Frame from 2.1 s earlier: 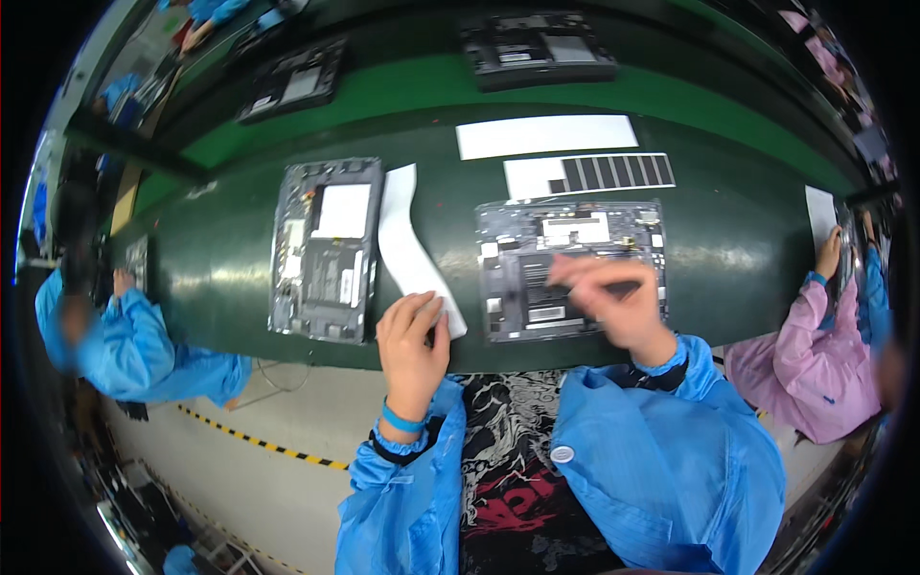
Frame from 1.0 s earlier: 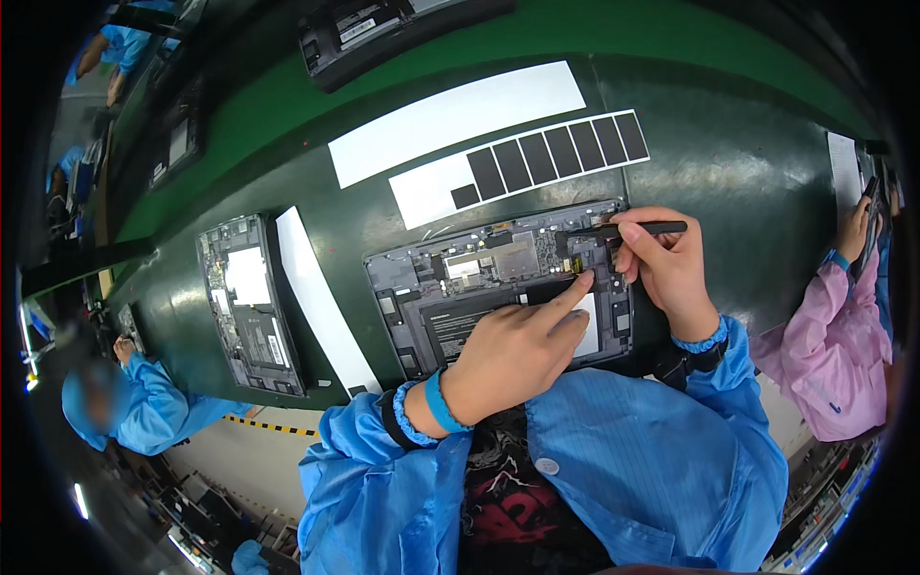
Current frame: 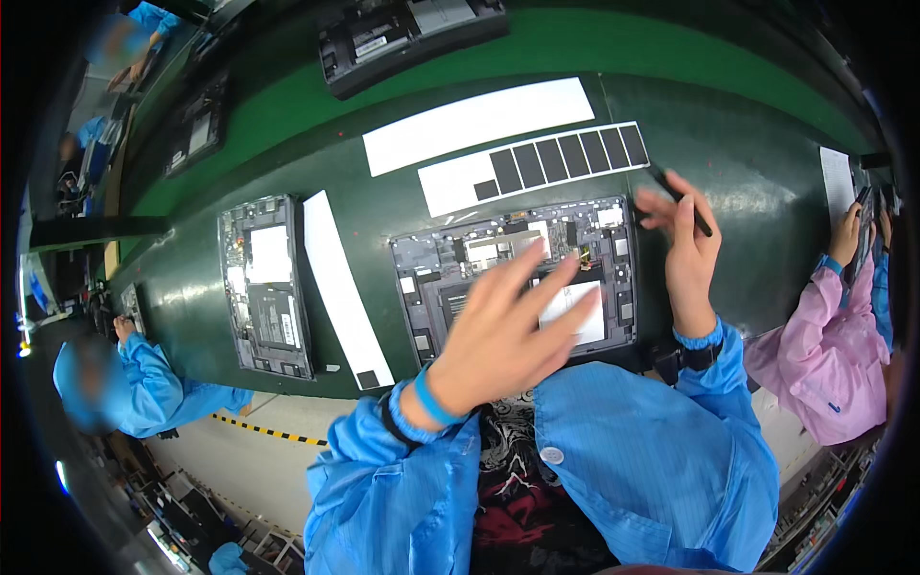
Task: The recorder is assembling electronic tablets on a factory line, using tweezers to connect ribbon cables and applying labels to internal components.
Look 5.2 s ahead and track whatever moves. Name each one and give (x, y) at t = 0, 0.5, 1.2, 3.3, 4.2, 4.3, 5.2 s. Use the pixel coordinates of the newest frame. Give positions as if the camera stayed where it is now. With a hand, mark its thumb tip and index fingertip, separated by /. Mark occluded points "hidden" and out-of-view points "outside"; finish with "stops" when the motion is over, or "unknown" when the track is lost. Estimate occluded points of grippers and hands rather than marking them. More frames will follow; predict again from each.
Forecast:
open tablet with exposed battery: (515, 283) (535, 244) (654, 21) (521, 24) stops
black tweezers: (686, 204) (696, 201) hidden (566, 160) (610, 216) (610, 224) (602, 230)
left hand: (551, 337)/(571, 284) (414, 371)/(388, 298) (433, 312)/(427, 290) (520, 249)/(501, 190) (491, 237)/(474, 222) (508, 261)/(491, 254) (523, 238)/(506, 247)
right hand: (678, 203)/(658, 185) (677, 247)/(692, 201) outside (533, 158)/(539, 157) (597, 206)/(592, 201) (591, 216)/(588, 213) (578, 225)/(577, 219)

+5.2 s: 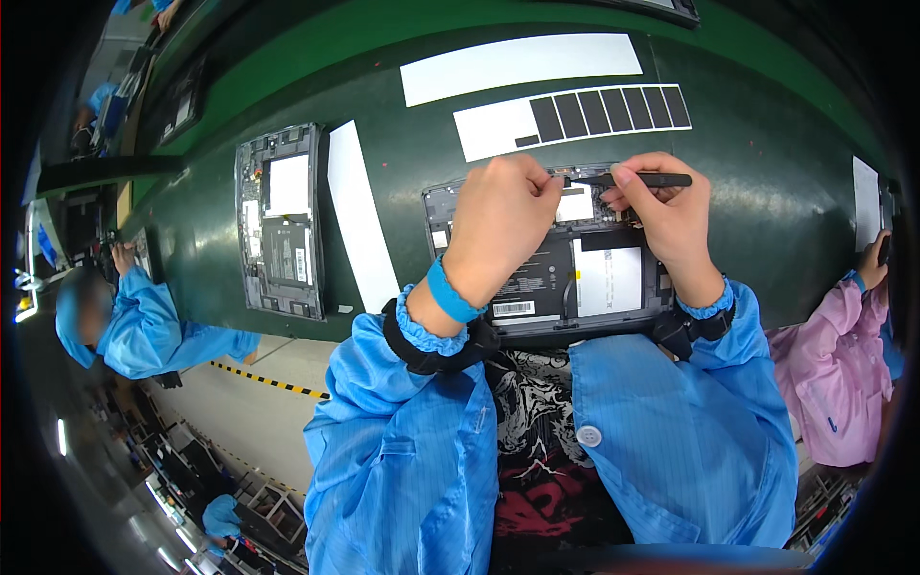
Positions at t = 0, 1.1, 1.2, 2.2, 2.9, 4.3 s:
black tweezers: (641, 180) (657, 164) (664, 160) (447, 273) (449, 274) (601, 178)
left hand: (558, 180)/(539, 189) (559, 176)/(516, 199) (561, 175)/(518, 201) (423, 284)/(385, 257) (412, 285)/(388, 255) (448, 296)/(454, 276)
right hand: (617, 171)/(615, 166) (628, 153)/(624, 148) (636, 148)/(631, 143) (434, 280)/(435, 266) (435, 279)/(431, 267) (592, 176)/(583, 162)

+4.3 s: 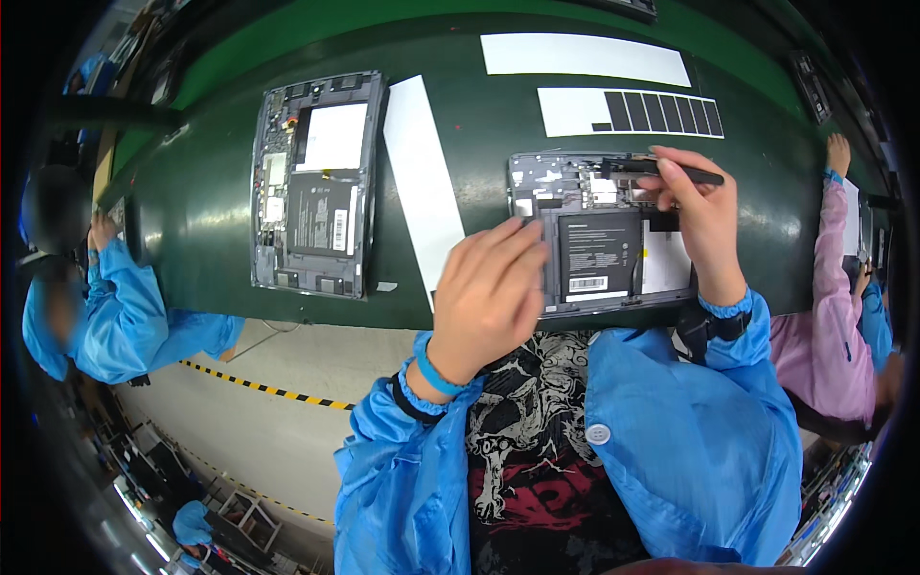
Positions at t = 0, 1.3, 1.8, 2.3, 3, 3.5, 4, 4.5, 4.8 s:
black tweezers: (668, 170) (648, 171) (507, 262) (510, 264) (509, 264) (507, 271) (514, 287) (726, 217) (722, 180)
left hand: (521, 271)/(536, 249) (593, 262)/(587, 204) (465, 276)/(442, 234) (480, 265)/(444, 219) (447, 274)/(441, 226) (449, 271)/(442, 224) (451, 268)/(443, 220) (508, 288)/(523, 266) (659, 283)/(678, 234)
right hand: (663, 167)/(651, 154) (640, 163)/(626, 151) (492, 270)/(495, 254) (490, 268)/(488, 256) (491, 263)/(491, 255) (488, 273)/(488, 263) (493, 282)/(486, 277) (723, 212)/(709, 198) (722, 173)/(706, 166)

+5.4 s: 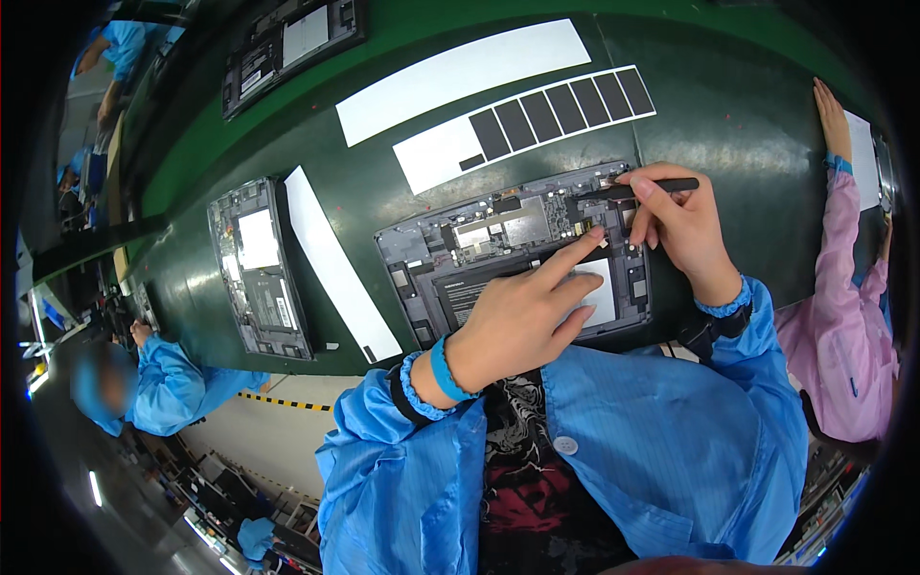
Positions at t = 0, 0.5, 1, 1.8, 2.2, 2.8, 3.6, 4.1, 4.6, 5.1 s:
open tablet with exposed battery: (513, 262) (513, 262) (513, 262) (550, 34) outside outside stops
open tablet with exposed battery: outside outside outside outside outside outside (700, 166) (682, 208) (532, 290) (535, 278)
black tweezers: (647, 188) (648, 191) (651, 176) hidden hidden hidden hidden hidden (708, 224) (546, 102)
left hand: (581, 311)/(591, 288) (592, 314)/(604, 259) (601, 316)/(600, 231) (430, 332)/(377, 262) (454, 287)/(436, 251) (447, 284)/(434, 251) (466, 287)/(453, 249) (605, 310)/(568, 206) (459, 264)/(427, 204) (487, 189)/(464, 139)
right hand: (635, 183)/(618, 183) (637, 183)/(621, 184) (647, 167)/(627, 161) (728, 73)/(735, 26) outside outside (755, 219)/(761, 188) (757, 139)/(759, 116) (688, 232)/(696, 202) (523, 107)/(527, 101)

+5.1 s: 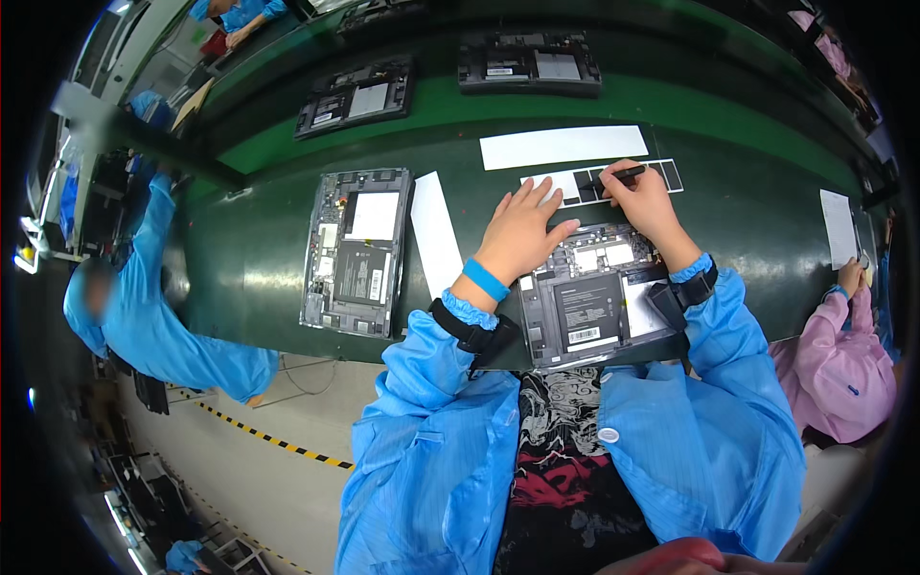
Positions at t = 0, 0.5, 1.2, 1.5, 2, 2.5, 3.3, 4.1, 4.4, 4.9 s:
black tweezers: (615, 177) (621, 185) (671, 200) (660, 226) (658, 232) (656, 235) (673, 211) (504, 311) (528, 290) (699, 238)
white label backing strip: (436, 241) (436, 241) (436, 241) (436, 241) (436, 241) (436, 241) (436, 241) (451, 256) (450, 247) (449, 281)
left hand: (572, 226)/(557, 193) (571, 229)/(555, 196) (570, 222)/(555, 206) (599, 243)/(586, 248) (601, 241)/(589, 247) (599, 241)/(584, 248) (578, 269)/(557, 275) (484, 329)/(457, 295) (483, 330)/(454, 292) (441, 163)/(459, 88)
right hand: (602, 176)/(602, 176) (604, 185)/(602, 185) (655, 196)/(649, 191) (651, 224)/(645, 221) (645, 230)/(641, 226) (640, 236)/(637, 230) (668, 205)/(657, 206) (491, 319)/(494, 307) (506, 296)/(506, 292) (683, 230)/(682, 226)

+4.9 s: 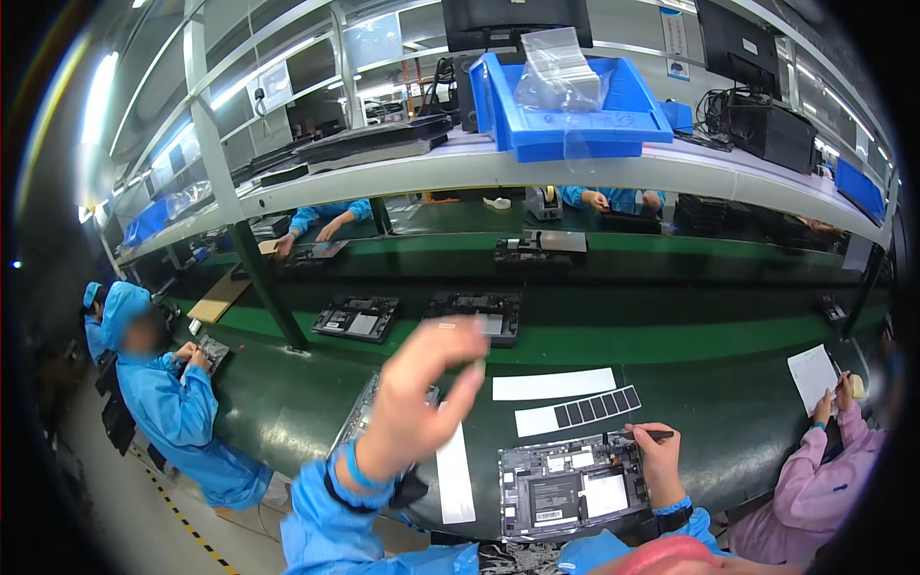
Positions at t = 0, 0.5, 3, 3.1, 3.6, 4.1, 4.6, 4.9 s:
black tweezers: (650, 434) (641, 432) (607, 437) (602, 439) (587, 452) stops
left hand: (470, 371)/(481, 344) (536, 23)/(518, 29) (486, 527)/(488, 515) (489, 526)/(490, 512) (538, 508)/(540, 483) (538, 520)/(546, 488) (540, 519)/(548, 488) (557, 515)/(555, 479)
right hand: (636, 431)/(635, 428) (625, 430)/(625, 430) (604, 433)/(599, 429) (598, 435)/(593, 432) (577, 449)/(574, 445) stops

